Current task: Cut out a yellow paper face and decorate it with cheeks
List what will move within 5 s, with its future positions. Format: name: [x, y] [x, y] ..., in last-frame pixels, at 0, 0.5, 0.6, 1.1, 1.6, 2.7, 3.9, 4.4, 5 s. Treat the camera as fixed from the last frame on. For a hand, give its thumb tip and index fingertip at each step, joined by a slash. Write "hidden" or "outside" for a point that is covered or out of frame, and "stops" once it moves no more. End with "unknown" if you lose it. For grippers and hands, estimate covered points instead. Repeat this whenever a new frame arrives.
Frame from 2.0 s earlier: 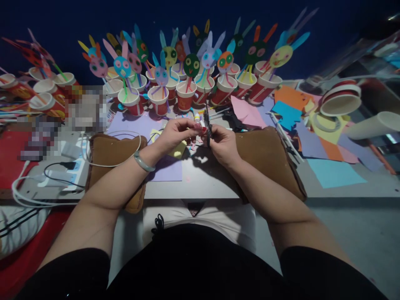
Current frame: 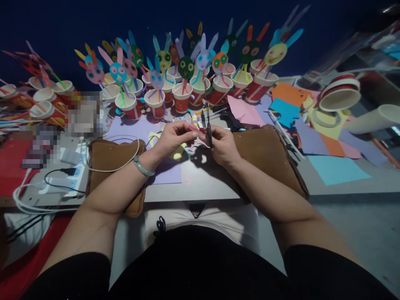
left hand: [202, 132]/[197, 135] [197, 128]/[196, 129] [196, 127]/[195, 128] [197, 127]/[191, 129] [198, 129]/[187, 128] [199, 131]/[191, 123] [199, 129]/[193, 132] [201, 129]/[194, 131] [202, 133]/[196, 136]

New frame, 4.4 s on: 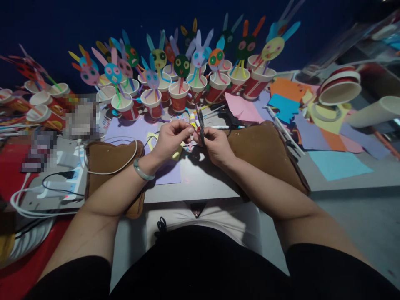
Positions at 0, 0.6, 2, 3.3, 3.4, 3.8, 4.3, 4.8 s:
black-handled scissors: [201, 127] [202, 128] [203, 124] [193, 131] [198, 130] [204, 117] [202, 121] [203, 121]
small pink paper piece: [194, 133] [195, 133] [193, 131] [178, 113] [178, 113] [193, 129] stops
left hand: [197, 128]/[192, 130] [199, 132]/[194, 135] [195, 121]/[190, 129] [179, 109]/[175, 115] [180, 110]/[175, 119] [197, 125]/[196, 131] [196, 127]/[189, 132] [196, 127]/[191, 131]
right hand: [191, 137]/[200, 139] [191, 136]/[200, 140] [192, 135]/[200, 138] [186, 144]/[197, 146] [189, 141]/[199, 144] [194, 133]/[203, 138] stops

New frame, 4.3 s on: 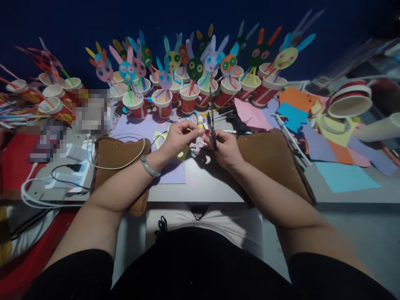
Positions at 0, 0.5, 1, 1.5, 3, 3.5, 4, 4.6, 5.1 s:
black-handled scissors: [212, 124] [214, 124] [212, 129] [214, 127] [215, 125] [206, 127] [222, 123] [218, 124] [212, 126]
small pink paper piece: [204, 133] [205, 132] [206, 136] [206, 136] [205, 133] [203, 139] [204, 133] [208, 138] [199, 126]
left hand: [207, 129]/[199, 134] [207, 130]/[201, 133] [210, 136]/[203, 139] [208, 133]/[203, 137] [206, 129]/[200, 132] [206, 137]/[198, 142] [206, 135]/[197, 137] [211, 139]/[202, 140] [200, 128]/[197, 129]

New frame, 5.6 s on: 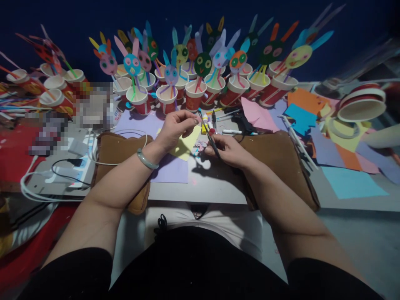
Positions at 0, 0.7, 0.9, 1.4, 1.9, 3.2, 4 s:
black-handled scissors: [208, 135] [209, 129] [209, 129] [210, 129] [226, 119] [217, 130] [217, 127]
small pink paper piece: [198, 119] [197, 120] [198, 120] [199, 119] [208, 128] [211, 132] [200, 121]
left hand: [199, 120]/[196, 122] [197, 123]/[195, 123] [198, 122]/[194, 123] [201, 121]/[193, 123] [208, 126]/[205, 128] [214, 130]/[205, 132] [204, 120]/[197, 128]
right hand: [199, 151]/[211, 150] [205, 149]/[226, 146] [205, 149]/[228, 146] [207, 148]/[229, 145] [213, 131]/[219, 141] [206, 138]/[212, 142] [209, 137]/[212, 145]

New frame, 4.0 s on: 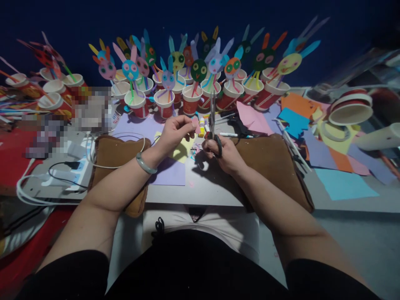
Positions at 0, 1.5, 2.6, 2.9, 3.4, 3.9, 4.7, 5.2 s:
black-handled scissors: [212, 130] [198, 139] [200, 139] [216, 127] [221, 124] [201, 139] stops
small pink paper piece: [196, 124] [192, 125] [194, 125] [195, 125] [203, 134] [193, 123] stops
left hand: [199, 123]/[193, 131] [195, 123]/[188, 130] [196, 123]/[190, 130] [200, 124]/[194, 131] [207, 132]/[200, 139] [198, 123]/[191, 131] [195, 121]/[189, 129] [194, 122]/[188, 129]
right hand: [205, 140]/[208, 148] [192, 152]/[200, 159] [194, 149]/[202, 160] [201, 140]/[203, 148] [202, 142]/[207, 145] [197, 154]/[200, 157] [195, 155]/[200, 160] [194, 154]/[201, 160]

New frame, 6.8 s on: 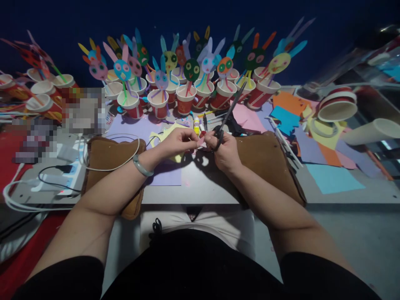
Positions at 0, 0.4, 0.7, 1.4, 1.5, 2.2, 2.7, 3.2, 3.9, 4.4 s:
black-handled scissors: [226, 120] [221, 120] [213, 125] [192, 147] [192, 146] [191, 147] [191, 147] [192, 145] [195, 141] [198, 140]
small pink paper piece: [201, 140] [200, 140] [202, 143] [177, 109] [176, 109] [179, 110] [179, 110] [181, 112] [188, 118] [191, 121]
left hand: [205, 145]/[197, 146] [205, 144]/[198, 145] [204, 145]/[200, 145] [178, 109]/[174, 114] [178, 109]/[174, 114] [179, 111]/[174, 117] [179, 111]/[174, 117] [182, 112]/[178, 119] [191, 117]/[186, 124] [195, 121]/[190, 128]
right hand: [203, 135]/[207, 141] [202, 134]/[205, 140] [197, 141]/[203, 143] [197, 167]/[194, 168] [197, 165]/[194, 169] [195, 165]/[193, 169] [195, 165]/[193, 169] [197, 163]/[193, 168] [203, 157]/[194, 165] [206, 154]/[195, 163]

